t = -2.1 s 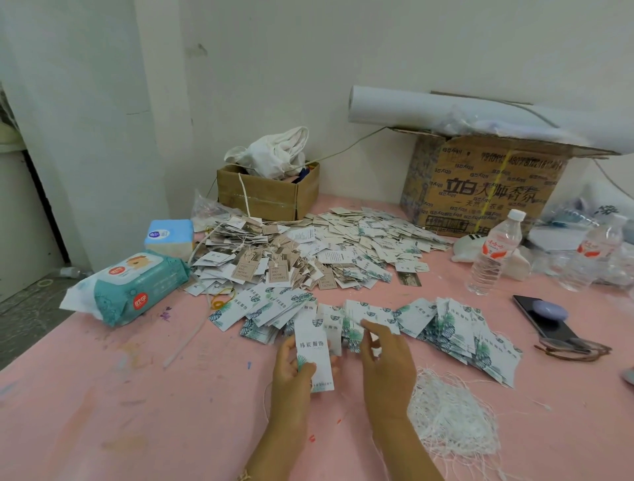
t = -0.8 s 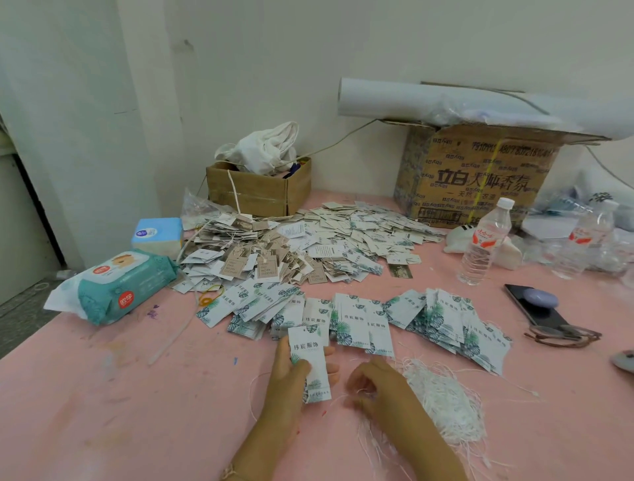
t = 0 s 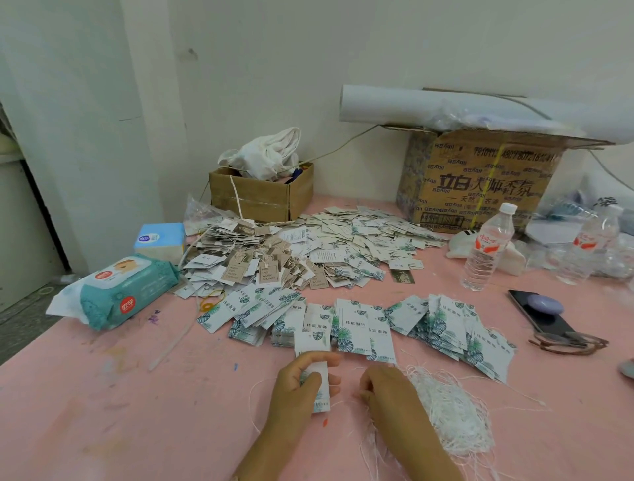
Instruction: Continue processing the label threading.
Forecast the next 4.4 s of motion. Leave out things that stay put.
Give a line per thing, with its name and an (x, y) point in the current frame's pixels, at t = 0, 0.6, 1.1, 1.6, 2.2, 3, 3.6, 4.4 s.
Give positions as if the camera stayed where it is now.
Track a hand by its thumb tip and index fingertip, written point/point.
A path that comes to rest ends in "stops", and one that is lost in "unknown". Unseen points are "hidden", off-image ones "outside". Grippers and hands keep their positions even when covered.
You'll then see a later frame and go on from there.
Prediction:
white leaf-print label stack: (313, 371) (319, 365) (306, 361) (313, 361) (301, 362) (314, 364) (318, 368) (333, 384)
white tag string: (357, 395) (347, 376) (351, 368) (340, 377) (351, 359) (339, 377) (338, 371) (351, 359)
left hand: (314, 379)/(339, 362) (351, 379)/(352, 378) (327, 364)/(331, 367) (343, 376)/(342, 378) (331, 367)/(326, 367) (341, 376)/(346, 382) (338, 368)/(348, 373) (333, 379)/(343, 349)
right hand: (352, 384)/(365, 391) (351, 373)/(354, 381) (383, 370)/(374, 379) (334, 376)/(328, 367) (380, 350)/(374, 368) (330, 382)/(334, 366) (343, 376)/(342, 370) (348, 372)/(348, 365)

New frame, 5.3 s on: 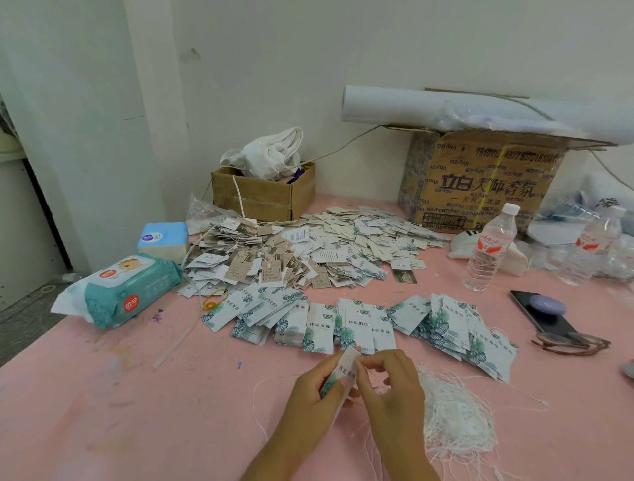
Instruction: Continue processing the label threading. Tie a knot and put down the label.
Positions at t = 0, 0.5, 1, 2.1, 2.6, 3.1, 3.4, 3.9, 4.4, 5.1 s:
white leaf-print label stack: (342, 379) (342, 383) (345, 386) (348, 385) (349, 397) (343, 413) (333, 391) (322, 408) (326, 439) (332, 445)
white tag string: (358, 361) (355, 364) (362, 356) (365, 355) (363, 357) (350, 368) (352, 357) (344, 357) (349, 368) (346, 369)
left hand: (353, 373)/(358, 345) (351, 375)/(358, 353) (348, 376)/(349, 350) (354, 379)/(358, 348) (345, 366)/(355, 356) (345, 380)/(352, 370) (316, 348)/(319, 349) (304, 346)/(304, 351) (332, 358)/(331, 358) (345, 368)/(343, 361)
right hand: (354, 371)/(355, 370) (355, 373)/(355, 368) (364, 364)/(364, 357) (361, 361)/(359, 359) (360, 363)/(362, 369) (346, 372)/(358, 377) (372, 355)/(378, 364) (382, 351)/(374, 344) (368, 354)/(359, 347) (344, 366)/(345, 371)

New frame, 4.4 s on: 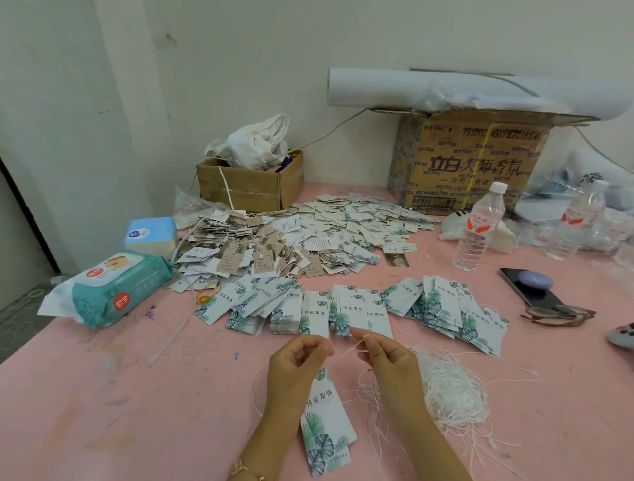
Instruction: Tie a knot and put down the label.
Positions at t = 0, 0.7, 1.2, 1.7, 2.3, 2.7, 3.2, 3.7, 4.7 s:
white leaf-print label stack: (326, 422) (331, 427) (335, 425) (333, 422) (335, 419) (311, 390) (310, 371) (416, 295) (450, 297)
white tag string: (345, 352) (342, 353) (341, 355) (339, 357) (341, 352) (291, 342) (274, 332) hidden hidden
left hand: (328, 343)/(327, 343) (341, 352)/(339, 346) (342, 356)/(338, 354) (344, 361)/(336, 359) (341, 354)/(337, 351) (291, 329)/(294, 337) (256, 324)/(270, 348) (280, 330)/(290, 327) (292, 335)/(304, 332)
right hand: (363, 337)/(354, 330) (340, 350)/(341, 354) (340, 355)/(339, 359) (337, 355)/(336, 361) (338, 353)/(339, 358) (319, 381)/(319, 356) (333, 374)/(328, 376) (429, 315)/(427, 312) (352, 352)/(348, 332)

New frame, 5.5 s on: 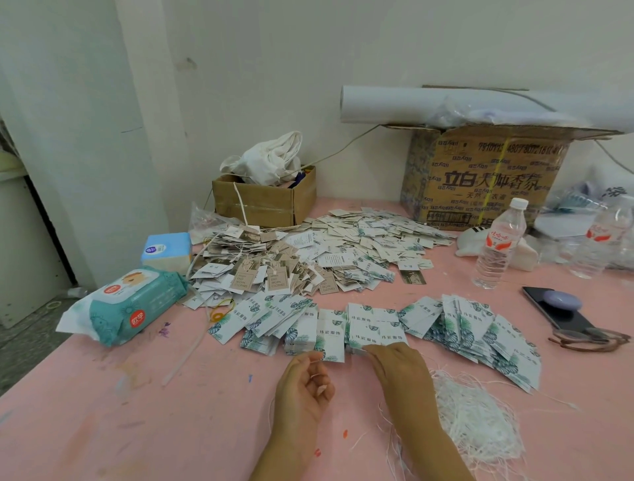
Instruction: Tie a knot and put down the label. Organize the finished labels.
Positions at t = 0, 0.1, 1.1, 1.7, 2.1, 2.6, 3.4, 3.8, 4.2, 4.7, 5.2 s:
white leaf-print label stack: (364, 330) (363, 330) (362, 334) (382, 327) (314, 345) (302, 357) (300, 365) (319, 366) (324, 370) (330, 372) (340, 370)
white tag string: hidden hidden hidden hidden hidden hidden hidden hidden hidden (384, 399) (362, 388)
left hand: (309, 357)/(321, 357) (310, 358)/(322, 357) (335, 363)/(347, 353) (325, 361)/(342, 345) (309, 353)/(316, 341) (310, 359)/(305, 343) (305, 371)/(303, 342) (311, 356)/(327, 363) (323, 368)/(322, 351) (333, 377)/(326, 338) (365, 393)/(375, 383)
right hand: (374, 373)/(369, 362) (369, 362)/(369, 359) (373, 379)/(369, 362) (405, 345)/(402, 335) (329, 394)/(331, 356) (353, 375)/(355, 357) (343, 373)/(336, 363) unknown

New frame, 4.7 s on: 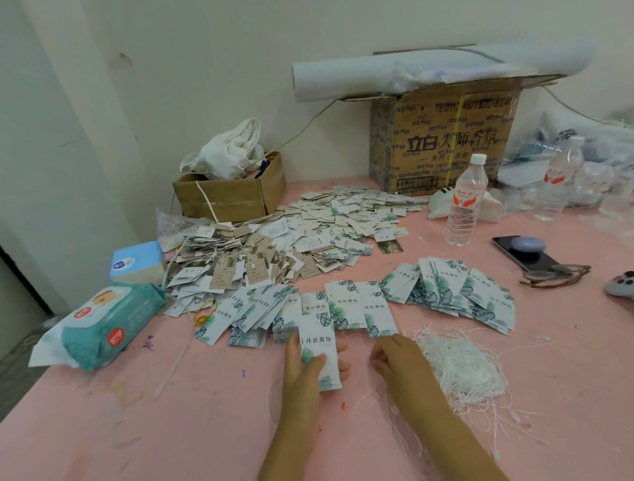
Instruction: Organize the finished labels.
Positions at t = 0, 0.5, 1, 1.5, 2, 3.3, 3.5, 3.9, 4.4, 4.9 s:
white leaf-print label stack: (319, 352) (328, 348) (294, 345) (272, 349) (273, 352) (253, 358) (241, 359) (265, 349) (317, 345) (318, 348)
white tag string: (376, 367) (352, 361) (335, 346) (339, 341) (344, 346) (331, 355) (323, 355) (318, 370) (348, 358) (354, 352)
left hand: (324, 356)/(312, 321) (355, 365)/(364, 353) (317, 340)/(324, 342) (289, 339)/(297, 342) (289, 343)/(298, 345) (262, 344)/(280, 352) (247, 347)/(261, 348) (284, 339)/(295, 348) (348, 356)/(348, 362) (344, 352)/(347, 354)
right hand: (374, 355)/(371, 355) (352, 364)/(336, 352) (357, 350)/(345, 349) (387, 331)/(378, 348) (397, 344)/(386, 350) (426, 368)/(407, 333) (425, 370)/(406, 333) (402, 336)/(396, 327) (348, 360)/(343, 363) (360, 343)/(357, 345)

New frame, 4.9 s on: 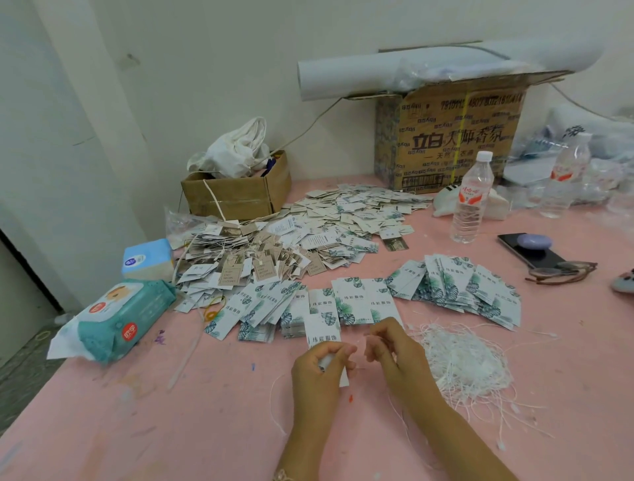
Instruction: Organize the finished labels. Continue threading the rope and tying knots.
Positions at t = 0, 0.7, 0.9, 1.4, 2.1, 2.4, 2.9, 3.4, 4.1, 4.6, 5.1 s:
white leaf-print label stack: (326, 342) (342, 358) (352, 356) (349, 359) (356, 354) (356, 354) (359, 363) (357, 359) (357, 369) (361, 371) (362, 372)
white tag string: (362, 346) (360, 339) (368, 329) (363, 333) (373, 331) (370, 331) (371, 329) (373, 327) (367, 334) stops
left hand: (351, 346)/(355, 349) (350, 342)/(357, 325) (357, 352)/(355, 319) (354, 347)/(360, 327) (366, 348)/(367, 325) (365, 348)/(368, 325) (366, 352)/(371, 334) (363, 354)/(365, 331) (362, 351)/(366, 327) (369, 350)/(377, 324) (364, 347)/(373, 328)
right hand: (367, 338)/(364, 339) (364, 342)/(360, 340) (373, 337)/(365, 334) (367, 341)/(360, 335) (376, 338)/(377, 336) (372, 338)/(372, 337) (371, 335)/(373, 329) (375, 335)/(375, 331) (369, 341)/(367, 336) (366, 339)/(366, 339) (363, 337)/(369, 345)

